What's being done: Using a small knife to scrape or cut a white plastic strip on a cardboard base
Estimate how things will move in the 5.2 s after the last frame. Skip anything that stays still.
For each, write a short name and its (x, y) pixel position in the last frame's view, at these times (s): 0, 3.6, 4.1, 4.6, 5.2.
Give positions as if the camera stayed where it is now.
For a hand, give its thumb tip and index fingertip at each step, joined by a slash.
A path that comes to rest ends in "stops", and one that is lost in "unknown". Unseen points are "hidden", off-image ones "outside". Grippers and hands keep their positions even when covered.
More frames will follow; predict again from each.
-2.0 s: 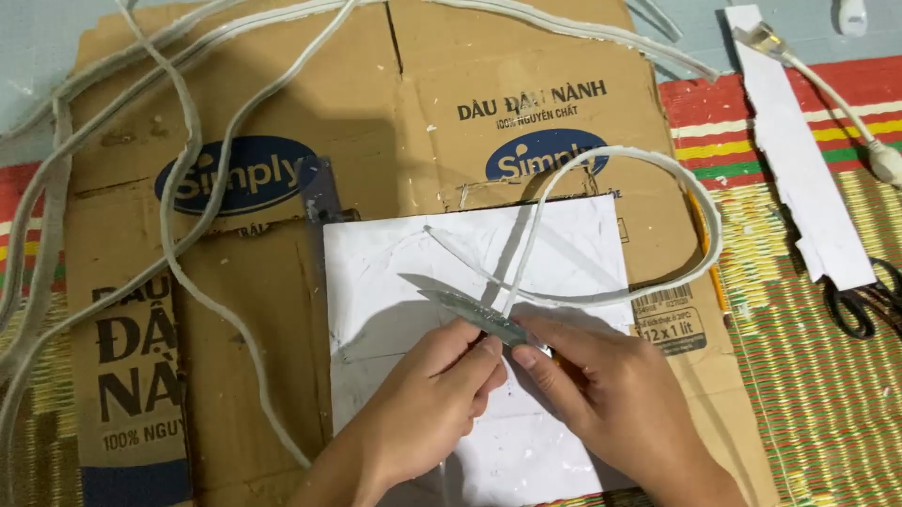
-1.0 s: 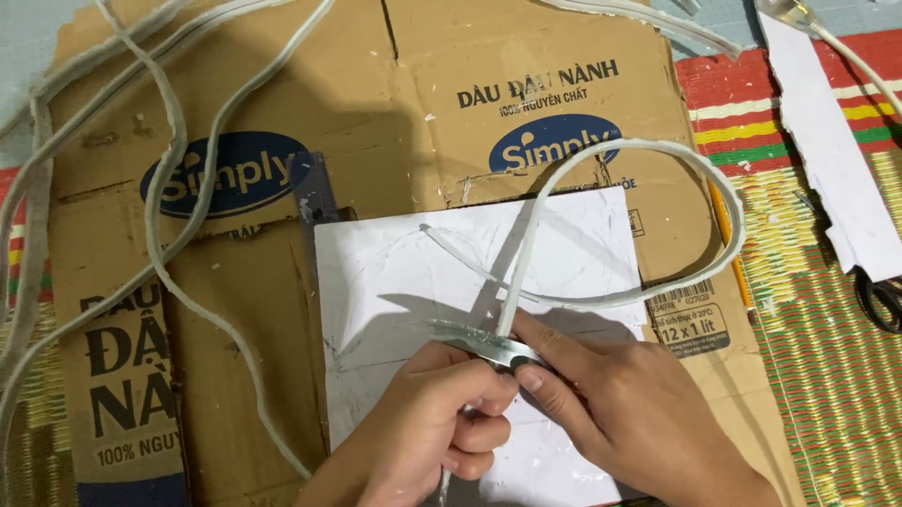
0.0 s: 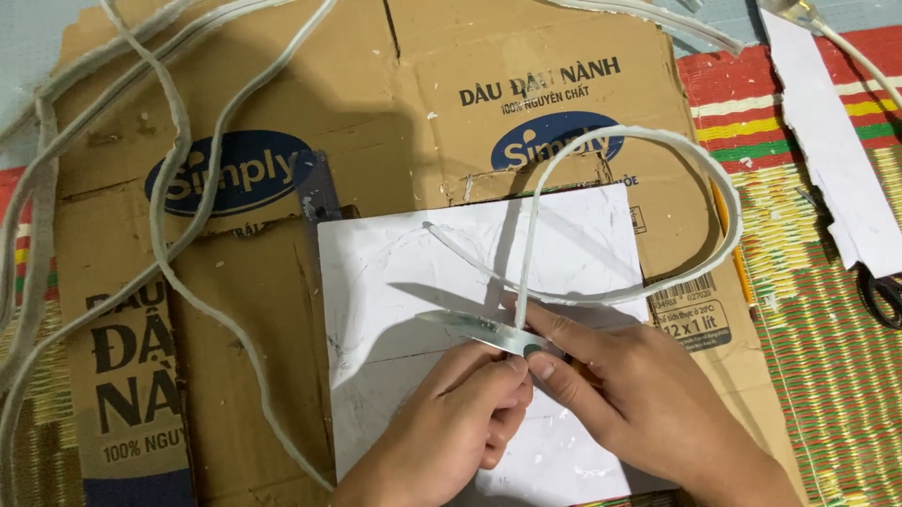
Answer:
small knife with yellow handle: (530, 345) (534, 354) (535, 355) (539, 361) (547, 329)
left hand: (512, 369)/(517, 396) (504, 337)/(500, 381) (507, 332)/(507, 370) (517, 343)/(528, 364) (505, 347)/(522, 355)

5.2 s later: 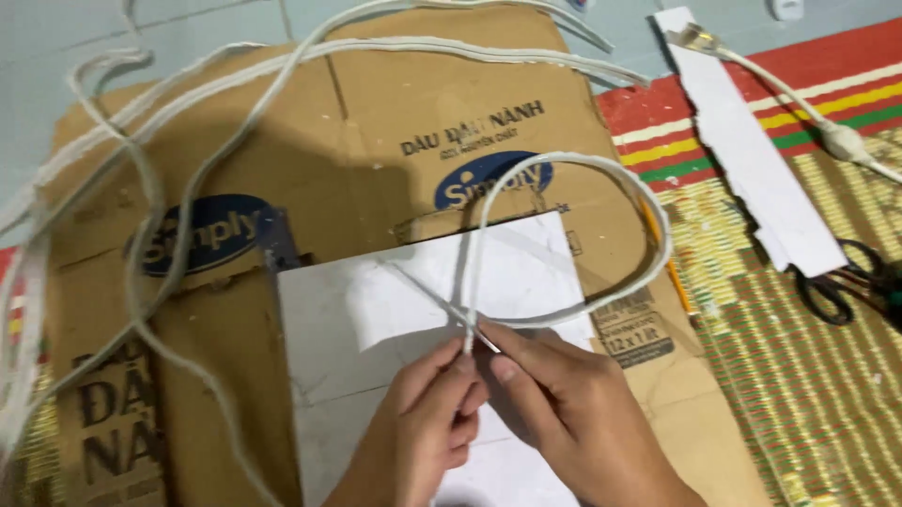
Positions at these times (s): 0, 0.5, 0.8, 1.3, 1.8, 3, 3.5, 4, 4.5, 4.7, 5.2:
small knife with yellow handle: (493, 346) (475, 357) (478, 340) (477, 358) (473, 355) (476, 345) (482, 344) (484, 347) (483, 338) (484, 341) (490, 334)
looped white plastic strip: (558, 156) (540, 169) (533, 182) (546, 167) (546, 161) (543, 157) (543, 161) (545, 158) (549, 161) stops
left hand: (465, 368)/(483, 374) (473, 377)/(492, 384) (465, 363)/(487, 356) (466, 370)/(481, 390) (466, 369)/(478, 388) (457, 353)/(477, 377) (451, 350)/(476, 375) (453, 354)/(467, 390) (454, 346)/(472, 354) (455, 351)/(478, 367) (457, 346)/(461, 336)
right hand: (498, 377)/(476, 333) (493, 387)/(480, 342) (502, 378)/(487, 336) (489, 383)/(481, 339) (492, 381)/(477, 332) (490, 370)/(478, 325) (493, 365)/(488, 340) (493, 367)/(493, 342) (497, 363)/(496, 340) stops

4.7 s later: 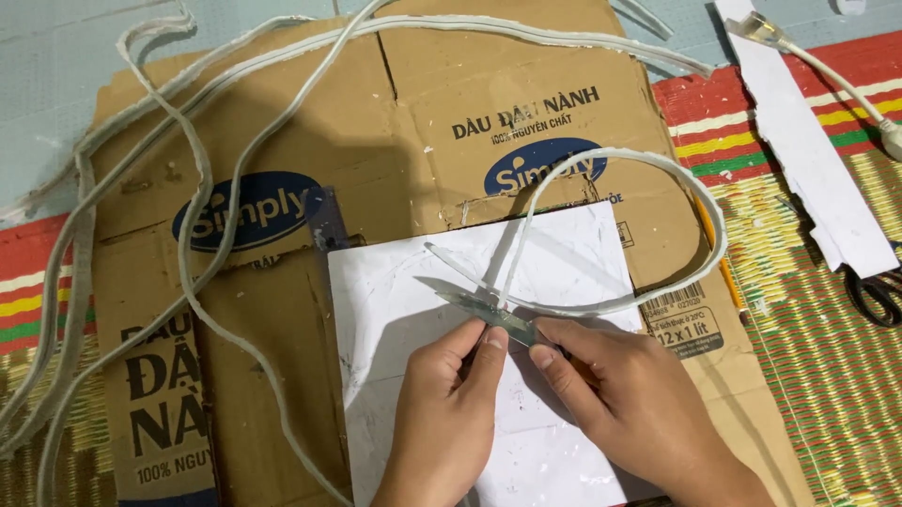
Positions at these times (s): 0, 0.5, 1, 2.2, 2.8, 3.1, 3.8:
small knife with yellow handle: (526, 332) (532, 325) (530, 323) (549, 319) (534, 336) stops
left hand: (499, 341)/(521, 358) (501, 337)/(499, 326) (494, 330)/(511, 332) (506, 346)/(529, 329) (509, 342)/(525, 388) (513, 338)/(533, 379) (516, 337)/(543, 339)
right hand: (543, 356)/(535, 333) (547, 354)/(539, 329) (548, 350)/(545, 335) (563, 345)/(571, 348) (542, 356)/(561, 377) (545, 351)/(566, 381) (544, 351)/(564, 369)

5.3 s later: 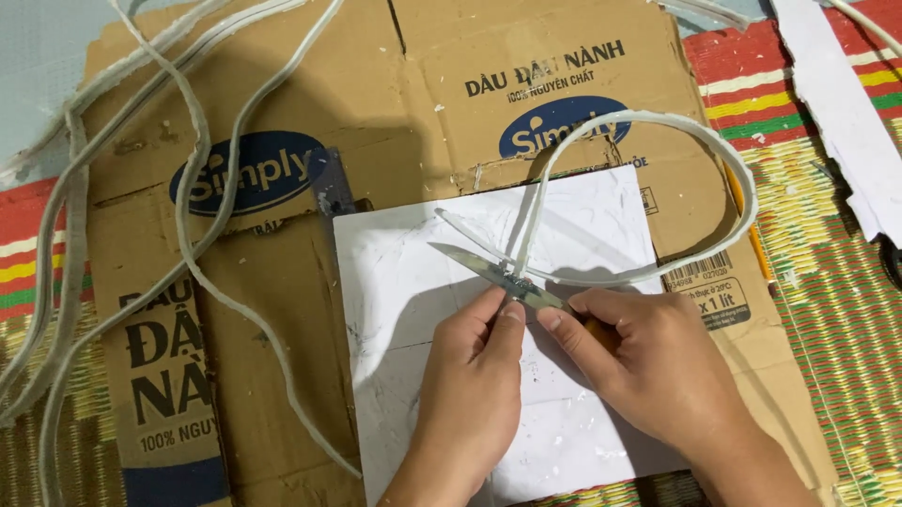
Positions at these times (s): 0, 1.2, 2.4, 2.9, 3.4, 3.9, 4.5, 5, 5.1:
small knife with yellow handle: (545, 301) (540, 307) (536, 322) (534, 324) (538, 315) (536, 312) (537, 312) (540, 319) (537, 312)
left hand: (515, 314)/(537, 318) (484, 314)/(488, 357) (481, 321)/(535, 299) (487, 327)/(535, 297) (498, 330)/(536, 296) (499, 330)/(539, 304) (492, 323)/(519, 325) (494, 327)/(534, 309) (494, 335)/(536, 300)
right hand: (551, 321)/(572, 331) (551, 330)/(574, 349) (545, 341)/(567, 358) (547, 343)/(568, 360) (547, 337)/(565, 351) stops

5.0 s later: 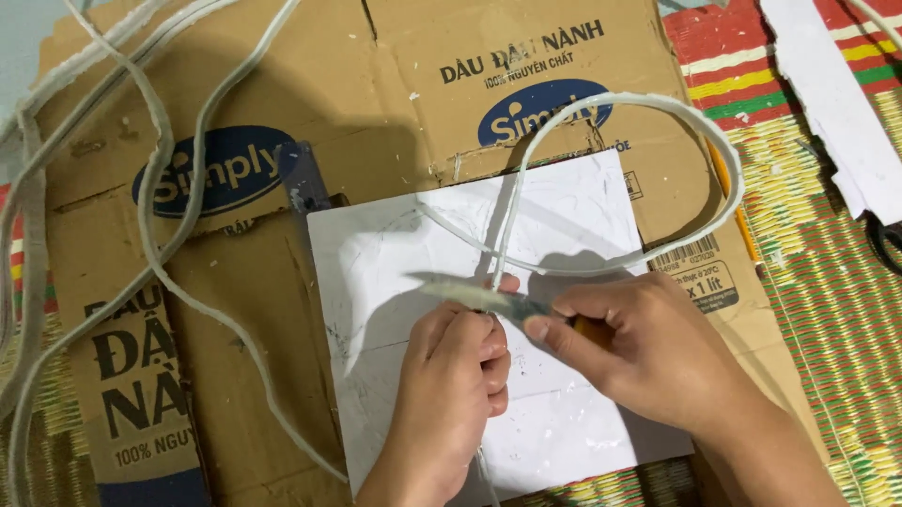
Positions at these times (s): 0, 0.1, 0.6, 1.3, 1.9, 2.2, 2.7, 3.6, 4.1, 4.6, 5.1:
small knife with yellow handle: (530, 310) (527, 302) (526, 304) (526, 306) (561, 259) (578, 251) (588, 257) (534, 305) (527, 300) (524, 291) (524, 286)
looped white plastic strip: (612, 97) (611, 94) (609, 94) (610, 92) (610, 89) (627, 76) (653, 58) (613, 89) stops
left hand: (483, 319)/(524, 299) (484, 327)/(526, 290) (480, 317)/(522, 290) (482, 312)/(524, 286) (492, 297)/(528, 288) (501, 299)/(544, 300) (514, 302)/(567, 307) (499, 316)/(536, 303) (491, 310)/(520, 337) (487, 309)/(509, 342) (488, 307)/(516, 332)
right hand: (540, 324)/(555, 336) (540, 323)/(554, 338) (537, 324)/(549, 335) (538, 323)/(554, 340) (574, 283)/(570, 308) (592, 273)/(576, 304) (600, 272)/(584, 301) (545, 323)/(543, 332) (535, 317)/(540, 323) (533, 311)/(546, 323) (538, 308)/(548, 319)

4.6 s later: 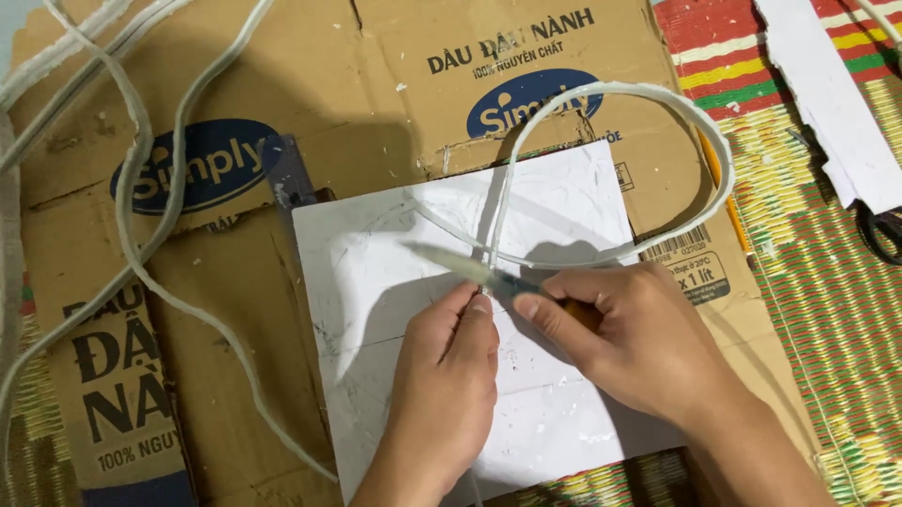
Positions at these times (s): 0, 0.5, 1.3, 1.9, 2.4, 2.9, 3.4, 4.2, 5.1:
small knife with yellow handle: (519, 289) (519, 283) (525, 278) (524, 289) (531, 295) (532, 281) (529, 286) (537, 307) (525, 299)
looped white plastic strip: (600, 87) (603, 85) (607, 84) (604, 86) (609, 94) (614, 89) (617, 94) (622, 99) (614, 105)
left hand: (482, 307)/(504, 340) (483, 305)/(512, 330) (494, 303)/(522, 304) (496, 306)/(522, 314) (504, 310)/(535, 317) (503, 307)/(522, 302) (496, 307)/(522, 327) (491, 317)/(524, 338) (480, 321)/(513, 341)
right hand: (528, 308)/(541, 321) (533, 306)/(543, 317) (543, 301)/(555, 317) (545, 311)/(555, 319) (548, 310)/(562, 327) (548, 304)/(564, 316) (546, 307)/(565, 317) (551, 324)/(572, 342) (540, 319)/(562, 335)

